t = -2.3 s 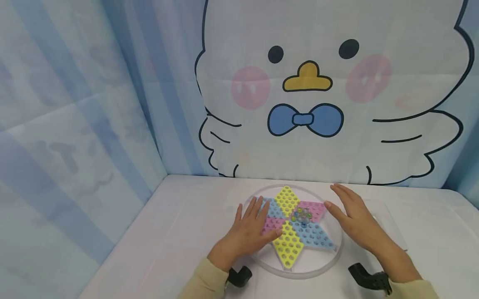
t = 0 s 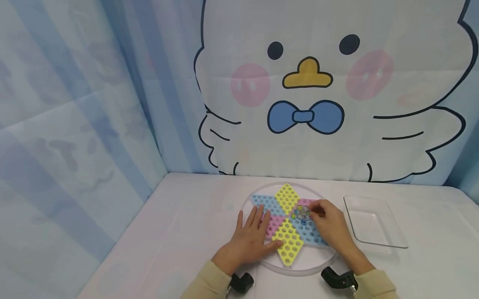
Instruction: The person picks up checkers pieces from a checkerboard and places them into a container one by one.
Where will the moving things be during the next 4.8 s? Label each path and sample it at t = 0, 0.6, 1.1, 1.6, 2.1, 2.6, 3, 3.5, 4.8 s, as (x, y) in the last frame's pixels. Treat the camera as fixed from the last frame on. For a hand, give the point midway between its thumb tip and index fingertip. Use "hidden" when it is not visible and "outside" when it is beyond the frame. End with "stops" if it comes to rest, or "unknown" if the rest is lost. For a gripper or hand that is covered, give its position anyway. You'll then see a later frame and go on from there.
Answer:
green glass marble: (309, 210) (308, 210) (309, 208) (312, 206) (322, 196) (345, 192) (356, 195) (355, 205) (355, 216)
right hand: (311, 209) (310, 209) (310, 208) (314, 203) (324, 195) (346, 189) (357, 193) (358, 203) (359, 216)

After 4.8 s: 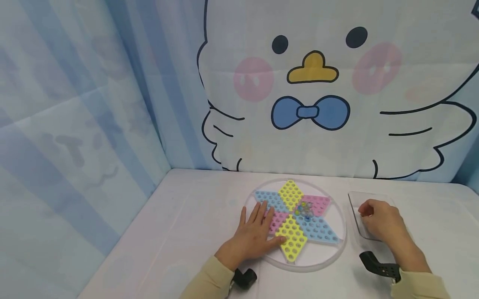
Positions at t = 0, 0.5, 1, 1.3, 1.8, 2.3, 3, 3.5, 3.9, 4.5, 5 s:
green glass marble: (361, 214) (365, 238) stops
right hand: (363, 213) (359, 199) (340, 192) (331, 194) (318, 200) (312, 206) (310, 209) (310, 210) (310, 210) (314, 207) (316, 203)

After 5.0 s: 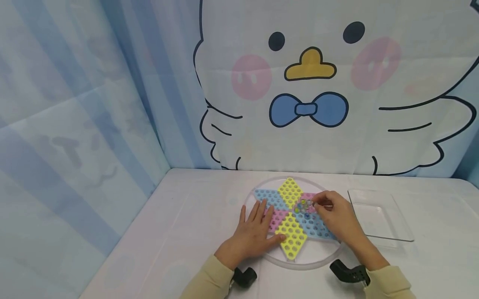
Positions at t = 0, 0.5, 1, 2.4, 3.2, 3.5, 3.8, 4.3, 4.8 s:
teal glass marble: (314, 203) (317, 199) (326, 193) (356, 190) (361, 201) (358, 206) (357, 209) (358, 213) hidden
right hand: (315, 201) (318, 196) (327, 190) (356, 186) (360, 198) (358, 204) (357, 206) (357, 209) (356, 196)

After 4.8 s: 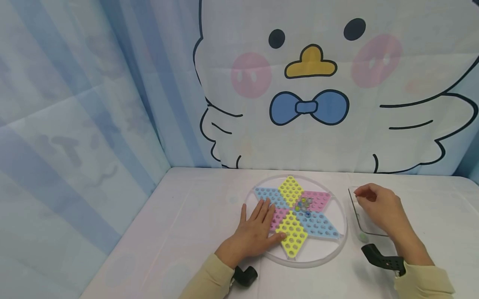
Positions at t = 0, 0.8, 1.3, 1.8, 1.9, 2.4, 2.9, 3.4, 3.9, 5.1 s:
blue glass marble: (308, 213) (308, 213) (308, 213) (308, 213) (308, 213) (308, 213) (307, 213) (307, 213) (307, 211) (326, 190)
right hand: (356, 195) (344, 184) (333, 187) (322, 194) (320, 195) (312, 204) (307, 208) (307, 211) (308, 209) (327, 187)

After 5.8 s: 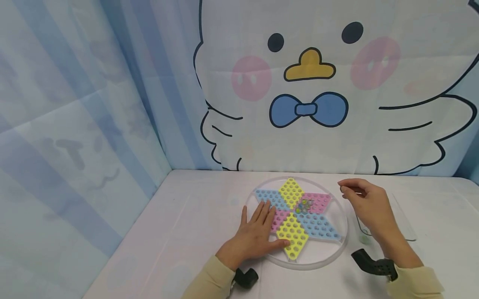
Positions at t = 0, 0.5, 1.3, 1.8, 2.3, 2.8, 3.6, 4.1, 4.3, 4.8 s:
blue glass marble: (341, 188) (350, 187) (361, 189) (362, 196) (360, 204) (358, 211) (361, 227) stops
right hand: (341, 184) (351, 181) (360, 186) (361, 195) (360, 203) (359, 209) (357, 200) (346, 190) (336, 191) (318, 197)

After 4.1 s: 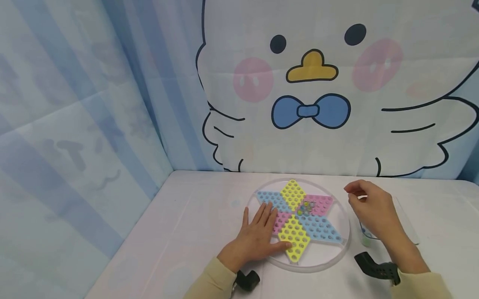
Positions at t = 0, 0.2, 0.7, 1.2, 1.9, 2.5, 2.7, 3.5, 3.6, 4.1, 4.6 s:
dark glass marble: hidden hidden hidden (312, 205) (311, 205) (312, 204) (313, 203) (325, 190) (327, 190) (340, 186) (354, 188)
right hand: (349, 192) (338, 193) (320, 199) (314, 200) (312, 200) (312, 200) (314, 199) (326, 188) (328, 187) (341, 184) (355, 184)

